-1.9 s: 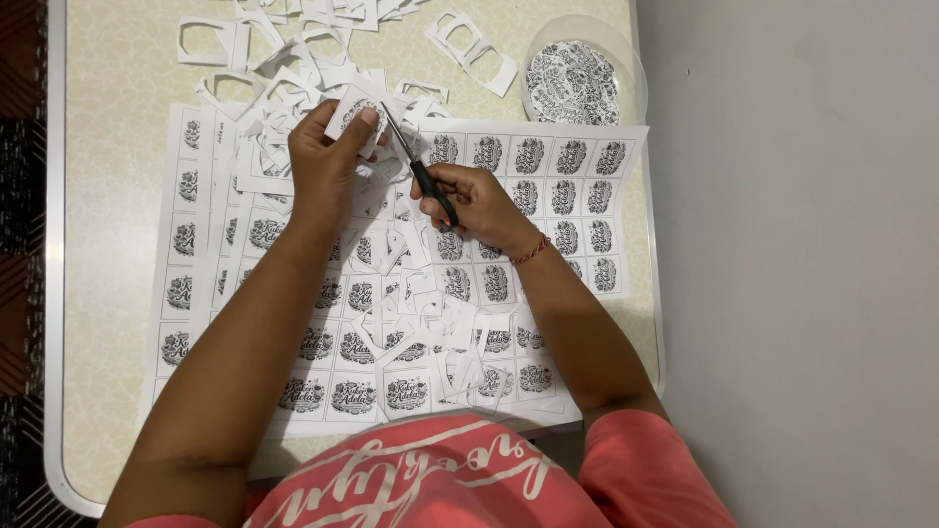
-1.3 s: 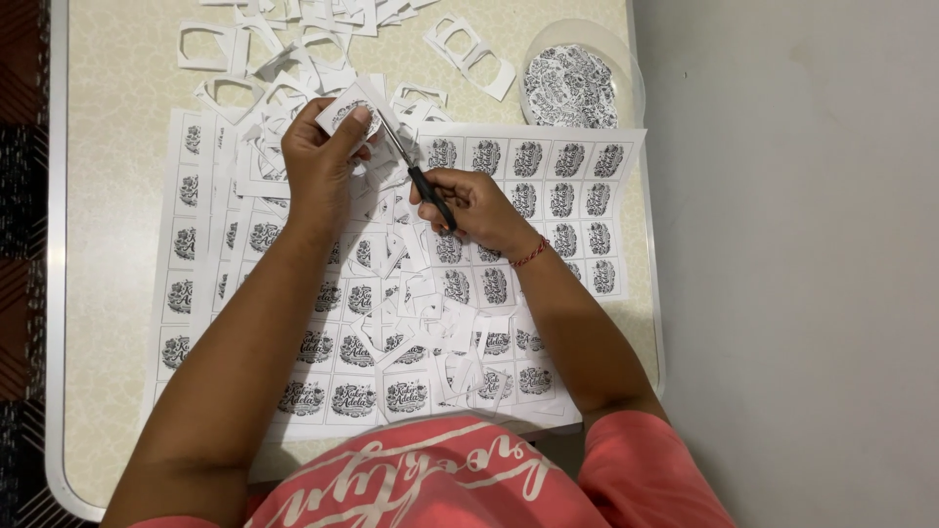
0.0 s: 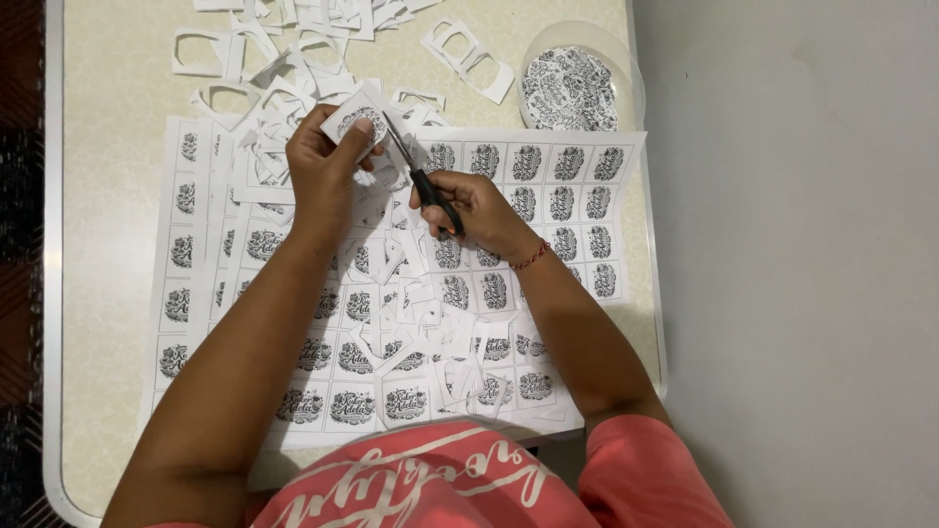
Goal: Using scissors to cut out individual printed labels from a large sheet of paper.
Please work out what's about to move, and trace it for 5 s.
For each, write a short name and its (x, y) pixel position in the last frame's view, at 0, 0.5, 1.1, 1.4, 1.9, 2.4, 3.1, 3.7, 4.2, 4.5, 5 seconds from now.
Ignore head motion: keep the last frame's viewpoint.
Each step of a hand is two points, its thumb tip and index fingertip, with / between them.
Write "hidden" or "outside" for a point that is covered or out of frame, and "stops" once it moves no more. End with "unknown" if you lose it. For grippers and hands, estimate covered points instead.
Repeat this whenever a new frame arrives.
left hand: (369, 124)/(362, 129) (380, 135)/(376, 138) (374, 133)/(370, 137) (375, 125)/(371, 130) (373, 124)/(371, 131) (370, 122)/(366, 127) (368, 120)/(364, 125) (365, 117)/(361, 125) stops

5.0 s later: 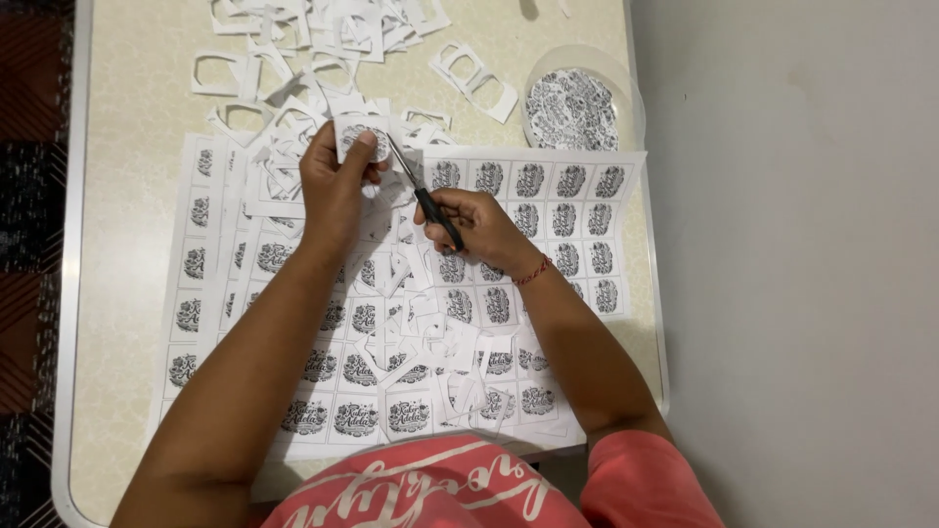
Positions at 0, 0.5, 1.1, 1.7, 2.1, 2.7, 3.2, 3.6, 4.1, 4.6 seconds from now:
small printed paper label: (362, 139) (365, 144) (365, 143) (364, 143) (368, 148) (380, 157) (378, 156) (379, 156) stops
left hand: (369, 134)/(364, 143) (372, 139)/(369, 149) (372, 140)/(369, 149) (373, 139)/(370, 149) (376, 143)/(373, 151) (389, 154)/(387, 162) (389, 154)/(387, 162) (386, 153)/(385, 159) stops

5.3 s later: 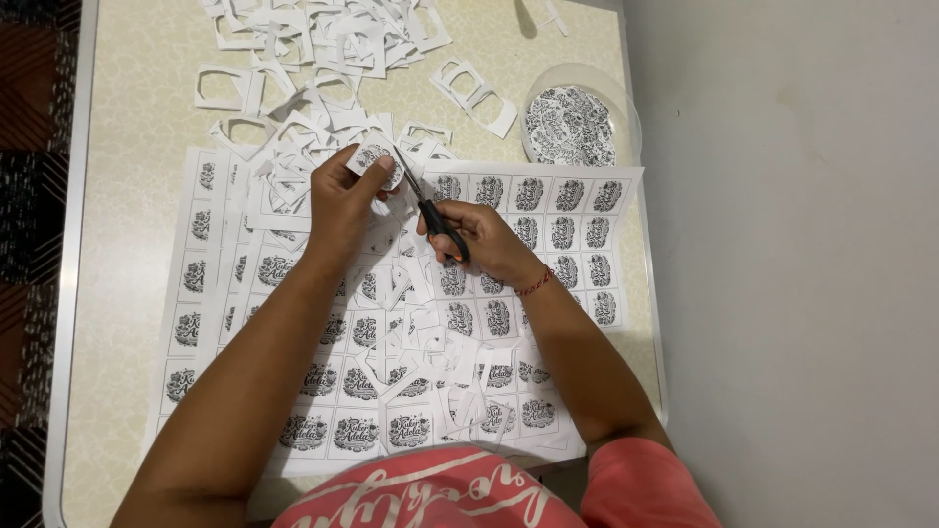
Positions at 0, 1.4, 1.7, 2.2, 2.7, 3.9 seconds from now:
left hand: (388, 160)/(389, 167) (384, 158)/(383, 171) (383, 160)/(382, 173) (383, 157)/(382, 172) (389, 159)/(388, 174) (397, 167)/(392, 191)

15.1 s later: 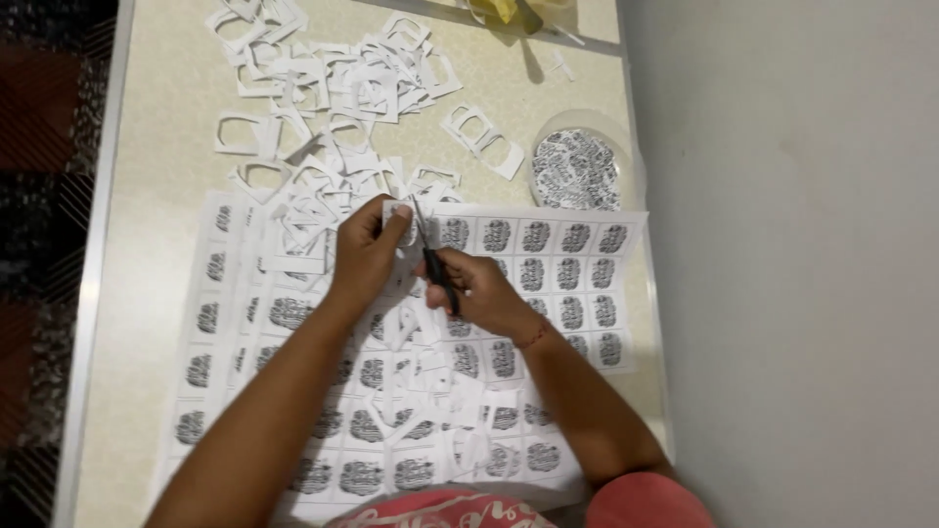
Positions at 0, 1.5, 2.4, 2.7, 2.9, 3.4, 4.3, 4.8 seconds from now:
right hand: (421, 292)/(420, 274) (430, 283)/(418, 271) (426, 281)/(420, 270) (425, 278)/(421, 268) stops

